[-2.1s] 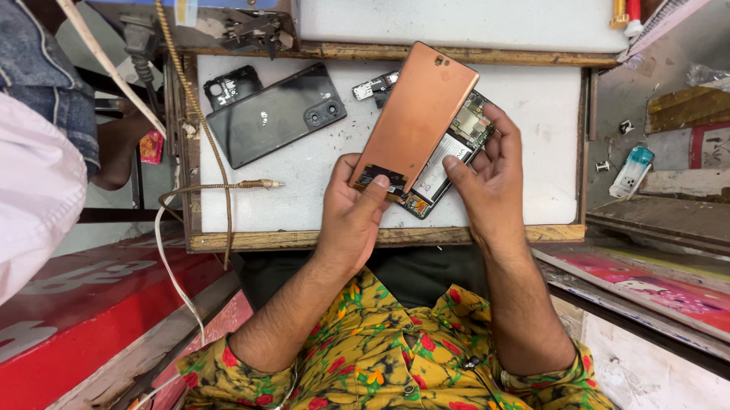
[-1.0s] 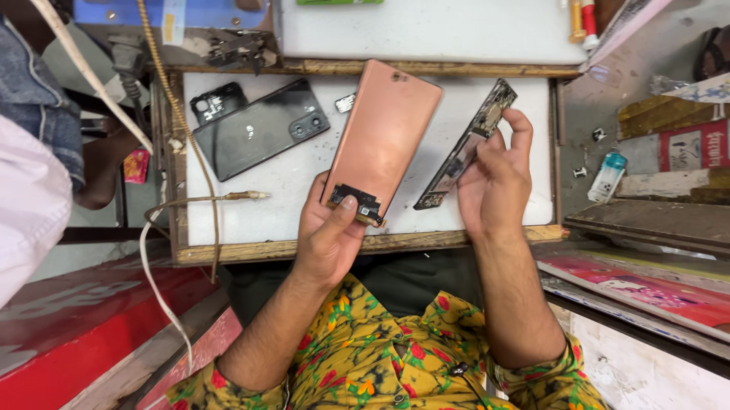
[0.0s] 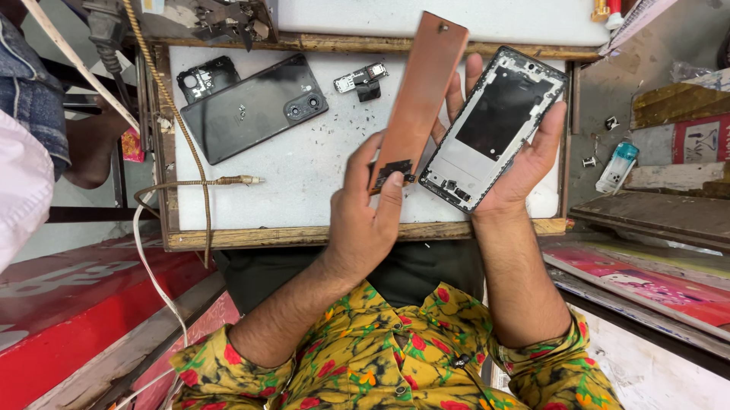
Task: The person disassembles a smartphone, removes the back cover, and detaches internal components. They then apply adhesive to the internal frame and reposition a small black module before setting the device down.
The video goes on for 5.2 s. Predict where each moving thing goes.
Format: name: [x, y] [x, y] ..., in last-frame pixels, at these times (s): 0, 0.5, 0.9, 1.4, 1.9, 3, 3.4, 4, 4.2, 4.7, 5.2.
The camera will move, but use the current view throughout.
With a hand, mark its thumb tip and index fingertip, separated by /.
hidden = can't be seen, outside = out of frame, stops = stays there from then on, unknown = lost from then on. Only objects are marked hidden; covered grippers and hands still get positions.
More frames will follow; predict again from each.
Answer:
copper-backed display panel: [419, 102] [454, 108] [493, 123] [495, 126] [491, 132] [463, 129] [452, 128] [429, 121] [422, 119] [406, 122] [452, 130]
opened phone frame with battery: [494, 130] [494, 133] [505, 142] [513, 153] [498, 142] [464, 148] [462, 133] [476, 130] [482, 128] [514, 129] [508, 129]
left hand: [396, 179]/[380, 136] [415, 180]/[415, 138] [427, 186]/[442, 152] [459, 207]/[457, 157] [465, 213]/[454, 154] [416, 187]/[453, 154] [448, 208]/[424, 134] [427, 191]/[418, 127] [400, 182]/[399, 132] [382, 200]/[383, 161] [389, 196]/[396, 162]
right hand: [566, 107]/[503, 73] [567, 123]/[492, 76] [565, 128]/[502, 79] [562, 133]/[500, 85] [553, 140]/[501, 83] [532, 133]/[479, 80] [464, 161]/[476, 78] [501, 144]/[456, 90] [502, 126]/[468, 112] [525, 153]/[516, 88] [569, 126]/[516, 90]

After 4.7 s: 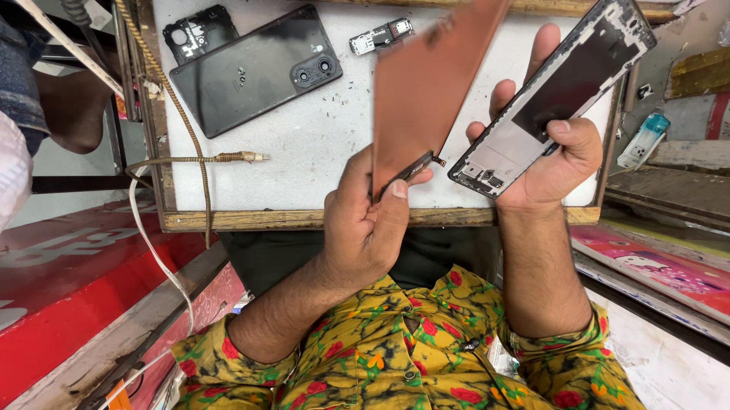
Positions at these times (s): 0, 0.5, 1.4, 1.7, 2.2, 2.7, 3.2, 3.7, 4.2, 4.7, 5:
copper-backed display panel: [428, 91] [483, 102] [481, 95] [464, 75] [456, 89] [408, 86] [407, 86] [439, 87] [471, 80] [512, 92] [519, 90]
opened phone frame with battery: [552, 100] [544, 100] [546, 105] [520, 105] [482, 112] [451, 107] [459, 110] [537, 104] [564, 97] [574, 104] [582, 111]
left hand: [396, 182]/[398, 137] [405, 178]/[414, 139] [420, 170]/[424, 122] [418, 150]/[421, 107] [415, 146]/[417, 98] [410, 137]/[405, 96] [403, 129]/[396, 97] [421, 159]/[406, 116] [424, 168]/[413, 122] [429, 167]/[432, 129] [435, 161]/[443, 125]
right hand: [563, 130]/[559, 50] [619, 98]/[560, 52] [600, 136]/[539, 54] [576, 120]/[510, 71] [522, 102]/[560, 43] [488, 100]/[541, 45] [506, 99]/[517, 48] [623, 87]/[543, 62] [639, 117]/[573, 51] [644, 130]/[576, 55] [639, 122]/[578, 57]

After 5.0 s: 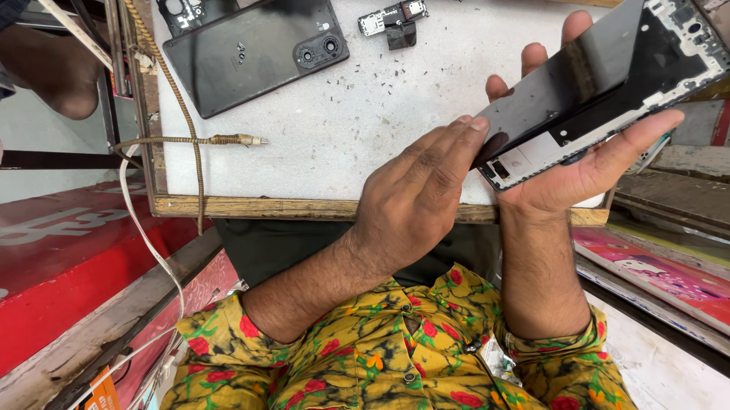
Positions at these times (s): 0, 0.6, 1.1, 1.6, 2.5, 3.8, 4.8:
copper-backed display panel: [559, 85] [559, 89] [504, 68] [554, 88] [512, 85] [494, 94] [432, 70]
opened phone frame with battery: [610, 112] [598, 113] [576, 100] [595, 113] [561, 112] [518, 120] [465, 105]
left hand: [457, 156]/[473, 119] [457, 156]/[479, 118] [451, 153]/[459, 92] [457, 161]/[480, 122] [444, 158]/[472, 107] [483, 186]/[471, 136] [441, 146]/[430, 91]
right hand: [672, 127]/[612, 54] [674, 123]/[612, 35] [657, 122]/[595, 45] [659, 128]/[582, 55] [630, 133]/[550, 57] [567, 116]/[567, 61] [522, 118]/[521, 48]

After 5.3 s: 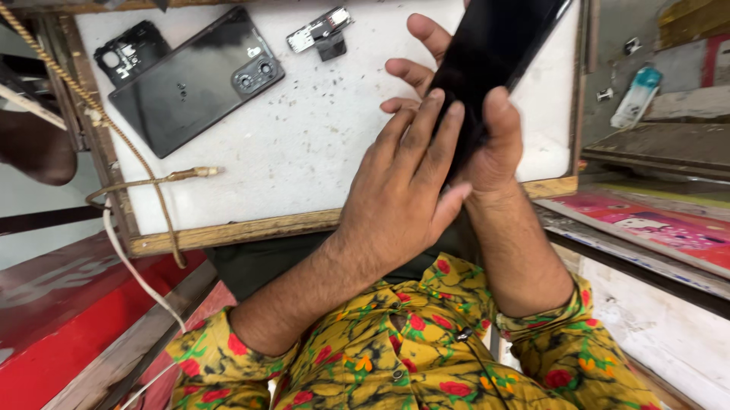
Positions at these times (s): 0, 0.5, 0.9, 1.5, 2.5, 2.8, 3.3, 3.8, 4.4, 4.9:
copper-backed display panel: [490, 63] [485, 77] [474, 78] [443, 36] hidden hidden hidden hidden hidden hidden
opened phone frame with battery: [502, 74] [487, 84] [476, 84] [446, 39] [433, 103] [422, 93] [441, 84] [448, 85] stops
dark phone back cover: [196, 82] [196, 82] [196, 82] [196, 82] [196, 82] [196, 82] [218, 69] [291, 99] [291, 107] [187, 85]
left hand: [461, 191]/[451, 111] [446, 193]/[458, 141] [447, 197]/[450, 146] [388, 148]/[380, 111] [380, 156]/[395, 141] [371, 150]/[386, 134] [220, 140]/[165, 61] [253, 155]/[241, 93] [219, 126]/[294, 127] [206, 139]/[134, 91]
right hand: [499, 101]/[465, 15] [561, 71]/[449, 36] [545, 62]/[436, 67] [527, 78]/[478, 1] [528, 59]/outside [421, 91]/[415, 12] [447, 78]/[435, 11] [457, 79]/[445, 8] [459, 76]/[429, 30] [459, 79]/[427, 33]

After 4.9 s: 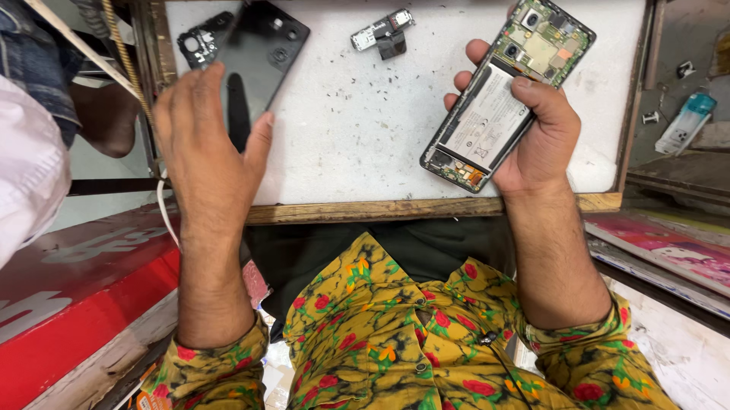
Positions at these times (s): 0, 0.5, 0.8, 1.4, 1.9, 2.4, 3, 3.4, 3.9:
opened phone frame with battery: [508, 96] [513, 99] [519, 100] [505, 72] [526, 81] [539, 91] [536, 92] [525, 89] [506, 84]
left hand: [269, 120]/[216, 68] [417, 175]/[409, 125] [446, 155]/[454, 136] [406, 141]/[403, 91] [416, 154]/[411, 100] [420, 152]/[411, 102] [418, 141]/[416, 101] [415, 141]/[415, 106] [409, 146]/[407, 122]
right hand: [523, 86]/[494, 39] [528, 85]/[503, 40] [536, 85]/[518, 32] [501, 96]/[505, 32] [519, 106]/[527, 36] [527, 113]/[533, 52] [518, 115]/[533, 49] [509, 114]/[523, 49] [494, 109]/[498, 40]

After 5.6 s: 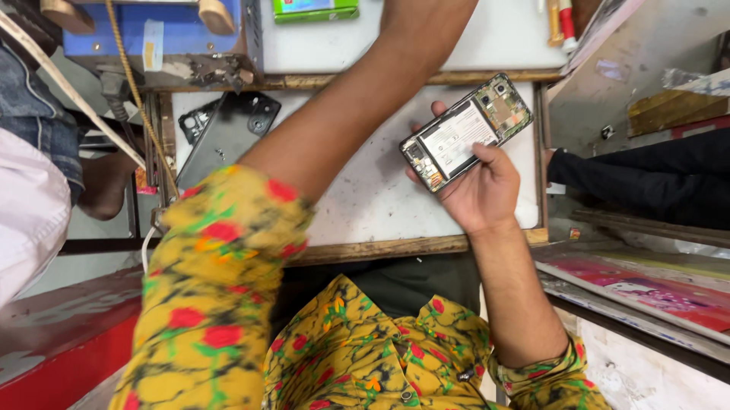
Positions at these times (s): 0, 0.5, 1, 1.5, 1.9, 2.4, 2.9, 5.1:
opened phone frame with battery: [465, 132] [479, 130] [479, 139] [500, 171] [487, 152] [477, 143] [471, 147] [482, 141]
copper-backed display panel: hidden hidden [408, 60] [483, 143] [505, 154] [494, 147] [491, 151] hidden
right hand: [477, 148]/[455, 104] [452, 189]/[461, 113] [448, 207]/[456, 128] [450, 216]/[457, 129] [448, 219]/[449, 138] [447, 218]/[452, 136] [449, 217]/[454, 135] [447, 203]/[454, 129]

